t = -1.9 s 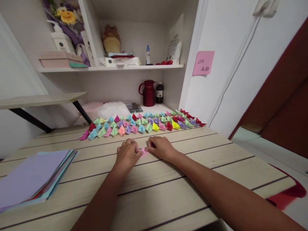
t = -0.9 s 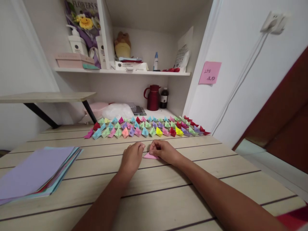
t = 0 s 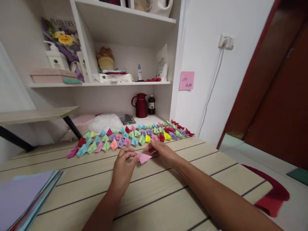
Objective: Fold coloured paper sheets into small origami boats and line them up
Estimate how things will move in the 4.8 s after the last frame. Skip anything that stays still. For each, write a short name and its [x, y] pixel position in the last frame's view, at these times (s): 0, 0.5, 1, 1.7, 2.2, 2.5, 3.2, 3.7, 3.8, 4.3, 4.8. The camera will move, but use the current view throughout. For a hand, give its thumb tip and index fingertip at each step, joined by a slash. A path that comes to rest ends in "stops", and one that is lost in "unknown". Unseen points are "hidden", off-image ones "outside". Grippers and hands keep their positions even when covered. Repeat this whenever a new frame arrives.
pink origami paper boat: [144, 158] [143, 160] [143, 152] [141, 156] [137, 154] [139, 156] [144, 158] [145, 158] [144, 157] [144, 159] [143, 161]
left hand: [139, 155]/[139, 159] [140, 157]/[141, 160] [130, 151]/[139, 153] [138, 154]/[137, 160] [136, 154]/[134, 159] [138, 153]/[140, 157] [141, 155]/[143, 155] stops
right hand: [149, 142]/[146, 151] [143, 162]/[143, 161] [141, 151]/[144, 152] [140, 156]/[145, 157] [134, 162]/[141, 166] [137, 166]/[144, 170] [146, 148]/[142, 149] [146, 150]/[142, 148] [145, 154]/[141, 149] [146, 151]/[141, 149] [147, 156]/[143, 154]

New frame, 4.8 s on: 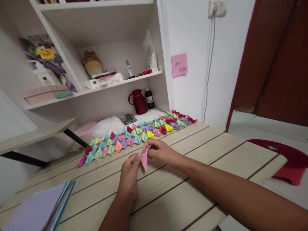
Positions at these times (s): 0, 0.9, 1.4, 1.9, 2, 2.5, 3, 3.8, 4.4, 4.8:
left hand: [143, 154]/[145, 153] [143, 155]/[144, 156] [141, 153]/[145, 152] [140, 154]/[147, 155] [140, 154]/[147, 155] [141, 156]/[146, 155] [138, 155]/[142, 160] [138, 155]/[143, 159] [140, 155]/[143, 159] [143, 155]/[145, 156]
right hand: [147, 155]/[144, 153] [147, 157]/[145, 153] [140, 160]/[142, 154] [148, 153]/[144, 154] [148, 153]/[144, 156] [147, 158]/[141, 165] [143, 150]/[144, 166] [139, 164]/[146, 169] [139, 163]/[145, 168] [140, 163]/[145, 167]

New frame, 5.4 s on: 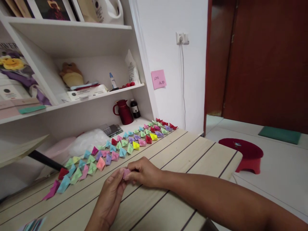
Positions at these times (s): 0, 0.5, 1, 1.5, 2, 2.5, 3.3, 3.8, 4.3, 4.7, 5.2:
pink origami paper boat: [126, 173] [127, 174] [126, 175] [126, 175] [126, 175] [126, 176] [126, 178] [125, 187] [125, 192] [121, 188] [127, 167]
left hand: [128, 171]/[130, 170] [128, 172]/[130, 170] [128, 172]/[129, 171] [128, 172]/[129, 171] [128, 172]/[129, 170] [128, 172]/[128, 172] [126, 172]/[127, 175] [127, 172]/[128, 179] [128, 172]/[129, 183] [116, 171]/[122, 181] [127, 172]/[130, 173]
right hand: [125, 180]/[129, 182] [125, 180]/[131, 181] [125, 181]/[132, 183] [125, 181]/[132, 183] [125, 180]/[131, 183] [125, 182]/[130, 185] [124, 184]/[130, 187] [124, 193]/[129, 194] [125, 198]/[129, 200] [121, 194]/[126, 195] [123, 173]/[127, 176]

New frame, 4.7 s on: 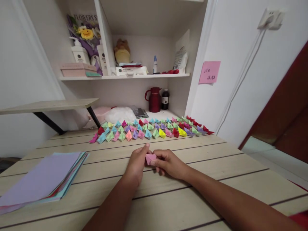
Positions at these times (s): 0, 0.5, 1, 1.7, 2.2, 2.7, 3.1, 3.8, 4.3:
pink origami paper boat: [151, 158] [158, 144] [158, 145] [159, 145] [156, 145] [157, 148] [158, 149] [158, 150] [158, 152]
left hand: [149, 143]/[151, 153] [157, 148]/[159, 150] [155, 144]/[160, 154] [159, 147]/[159, 148] [158, 144]/[157, 146] [158, 149]/[157, 147] [150, 147]/[151, 145] [157, 148]/[158, 147] [156, 149]/[156, 150]
right hand: [151, 162]/[153, 166] [156, 147]/[157, 151] [156, 146]/[159, 155] [156, 149]/[157, 156] [160, 145]/[160, 134] [161, 143]/[161, 147] [160, 145]/[160, 149] [159, 146]/[159, 149] [159, 148]/[160, 152]

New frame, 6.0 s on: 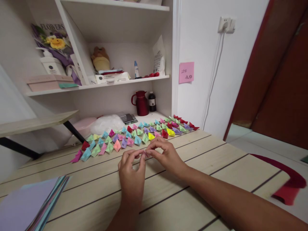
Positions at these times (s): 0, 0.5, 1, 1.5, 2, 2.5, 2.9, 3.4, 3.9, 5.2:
pink origami paper boat: [145, 155] [146, 157] [146, 156] [147, 158] [147, 158] [146, 160] [145, 161] [147, 163] [149, 164] [150, 168]
left hand: [143, 156]/[144, 153] [143, 156]/[145, 157] [142, 156]/[143, 158] [143, 158]/[144, 161] [143, 158]/[144, 161] [140, 158]/[140, 158] [137, 162]/[139, 161] [138, 165]/[143, 159] [140, 166]/[146, 165] [143, 167]/[148, 168]
right hand: [147, 151]/[147, 154] [148, 152]/[147, 155] [149, 155]/[147, 156] [149, 156]/[147, 157] [150, 157]/[149, 159] [151, 157]/[150, 158] [152, 158]/[150, 159] [153, 159]/[150, 160] [154, 159]/[151, 160] [155, 166]/[148, 163]

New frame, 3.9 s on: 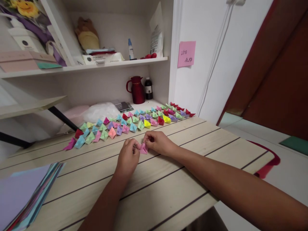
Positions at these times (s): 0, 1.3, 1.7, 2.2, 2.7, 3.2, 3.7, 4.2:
pink origami paper boat: [143, 149] [145, 152] [146, 153] [146, 155] [144, 155] [144, 156] [145, 153] [146, 153]
left hand: [134, 151]/[140, 150] [137, 152]/[143, 153] [137, 152]/[143, 153] [138, 153]/[143, 155] [135, 152]/[141, 154] [136, 152]/[140, 157] [139, 157]/[146, 149] [143, 154]/[145, 150]
right hand: [148, 145]/[145, 145] [150, 151]/[142, 148] [150, 150]/[144, 150] [149, 154]/[147, 152] [149, 151]/[145, 150] [146, 156]/[142, 156] [147, 151]/[146, 150] [145, 152]/[147, 151]

